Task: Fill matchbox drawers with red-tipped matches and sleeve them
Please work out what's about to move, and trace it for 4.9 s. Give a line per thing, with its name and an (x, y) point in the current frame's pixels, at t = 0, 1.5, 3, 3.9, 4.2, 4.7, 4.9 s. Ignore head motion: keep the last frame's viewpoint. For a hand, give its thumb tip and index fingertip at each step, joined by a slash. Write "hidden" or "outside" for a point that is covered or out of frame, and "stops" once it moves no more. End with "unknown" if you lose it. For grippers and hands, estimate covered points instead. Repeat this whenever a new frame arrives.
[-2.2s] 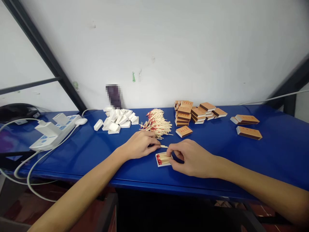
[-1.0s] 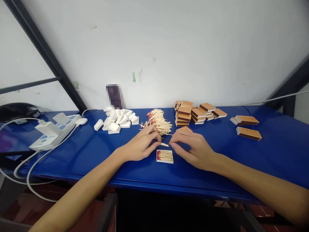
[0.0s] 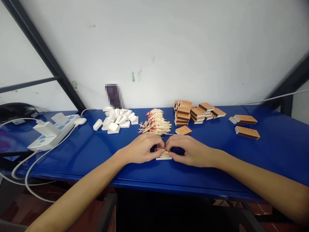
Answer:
orange matchbox sleeve: (183, 130) (183, 133) (174, 148) (170, 150) (170, 153) (207, 116) (248, 102)
left hand: (164, 152)/(163, 152) (165, 159)/(165, 148) (164, 160)/(165, 146) (159, 156)/(159, 152) (164, 158)/(151, 150) (160, 153)/(149, 151) (160, 152)/(149, 152)
right hand: (171, 154)/(168, 154) (179, 135)/(175, 138) (171, 158)/(167, 144) (167, 158)/(163, 146) (166, 163)/(160, 150) (197, 121)/(191, 111) (238, 106)/(235, 102)

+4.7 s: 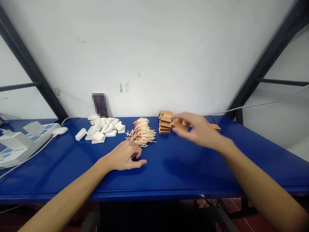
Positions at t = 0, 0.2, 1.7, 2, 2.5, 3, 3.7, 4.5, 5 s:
orange matchbox sleeve: (180, 126) (210, 115) (212, 127) stops
orange matchbox sleeve: (193, 122) (193, 122) (193, 122) (193, 121) (204, 108) (174, 142) stops
white matchbox drawer: (121, 129) (121, 129) (121, 129) (121, 129) (120, 129) (119, 127) (145, 168) stops
left hand: (145, 162)/(135, 160) (145, 160)/(135, 161) (144, 159)/(136, 160) (140, 150)/(133, 154) (122, 134)/(122, 132) (123, 127)/(123, 129) (132, 127)/(126, 135) (131, 148)/(132, 150) (133, 150)/(134, 151)
right hand: (175, 130)/(171, 121) (206, 118)/(204, 114) (204, 130)/(203, 116) (191, 124)/(190, 116) (203, 115)/(202, 107) (177, 146)/(174, 142) (149, 153)/(150, 153) (153, 152)/(145, 149) (153, 154)/(145, 151)

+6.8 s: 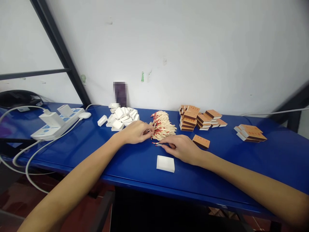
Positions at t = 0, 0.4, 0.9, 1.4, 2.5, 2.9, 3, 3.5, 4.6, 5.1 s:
left hand: (152, 133)/(153, 136) (150, 135)/(154, 136) (152, 137)/(153, 136) (156, 138)/(154, 138) (154, 135)/(153, 136) (157, 141)/(157, 141) (160, 142)/(159, 142) (151, 136)/(153, 137) (153, 135)/(154, 136) (154, 142)/(155, 144)
right hand: (163, 146)/(159, 145) (167, 148)/(167, 150) (168, 147)/(168, 149) (167, 147)/(166, 148) (167, 144)/(163, 138) (168, 144)/(163, 139) (169, 144)/(164, 140) (170, 145)/(165, 144) (170, 147)/(169, 149) (169, 148)/(168, 150)

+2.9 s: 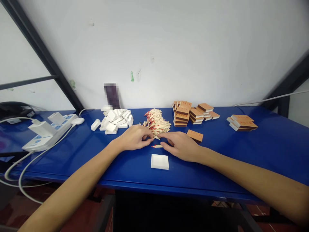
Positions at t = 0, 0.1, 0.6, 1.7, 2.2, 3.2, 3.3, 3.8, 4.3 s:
left hand: (151, 140)/(151, 141) (154, 141)/(154, 141) (145, 136)/(148, 137) (147, 135)/(148, 136) (148, 141)/(150, 143) (149, 146)/(152, 145) (148, 146)/(152, 146) (149, 141)/(150, 143) (148, 125)/(148, 129)
right hand: (162, 143)/(158, 138) (163, 142)/(158, 138) (164, 143)/(159, 142) (164, 145)/(163, 148) (164, 146)/(163, 149) (166, 145)/(162, 145) (167, 144)/(162, 144) (165, 144)/(161, 144) (160, 149)/(163, 150)

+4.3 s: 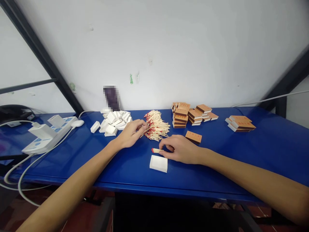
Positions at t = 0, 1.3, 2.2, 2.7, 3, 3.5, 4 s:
left hand: (147, 126)/(147, 131) (147, 139)/(148, 139) (150, 142)/(151, 143) (144, 138)/(146, 139) (142, 139)/(144, 139) (143, 139)/(144, 141) (149, 139)/(149, 141)
right hand: (160, 151)/(163, 152) (162, 145)/(157, 148) (164, 140)/(162, 143) (163, 145)/(156, 144) (164, 145)/(157, 147) (171, 140)/(168, 142) (168, 141)/(168, 142)

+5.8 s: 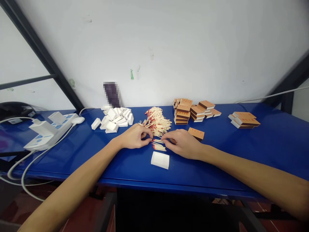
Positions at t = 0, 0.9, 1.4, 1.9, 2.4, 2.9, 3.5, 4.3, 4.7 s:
left hand: (149, 141)/(152, 141) (149, 142)/(152, 141) (148, 142)/(155, 141) (150, 143)/(155, 143) (152, 142)/(156, 143) (159, 146)/(158, 145) (158, 144)/(157, 144) (155, 144)/(155, 145) (155, 144)/(156, 144)
right hand: (165, 141)/(163, 144) (164, 142)/(160, 143) (159, 150)/(159, 142) (160, 148)/(159, 143) (161, 145)/(160, 145) stops

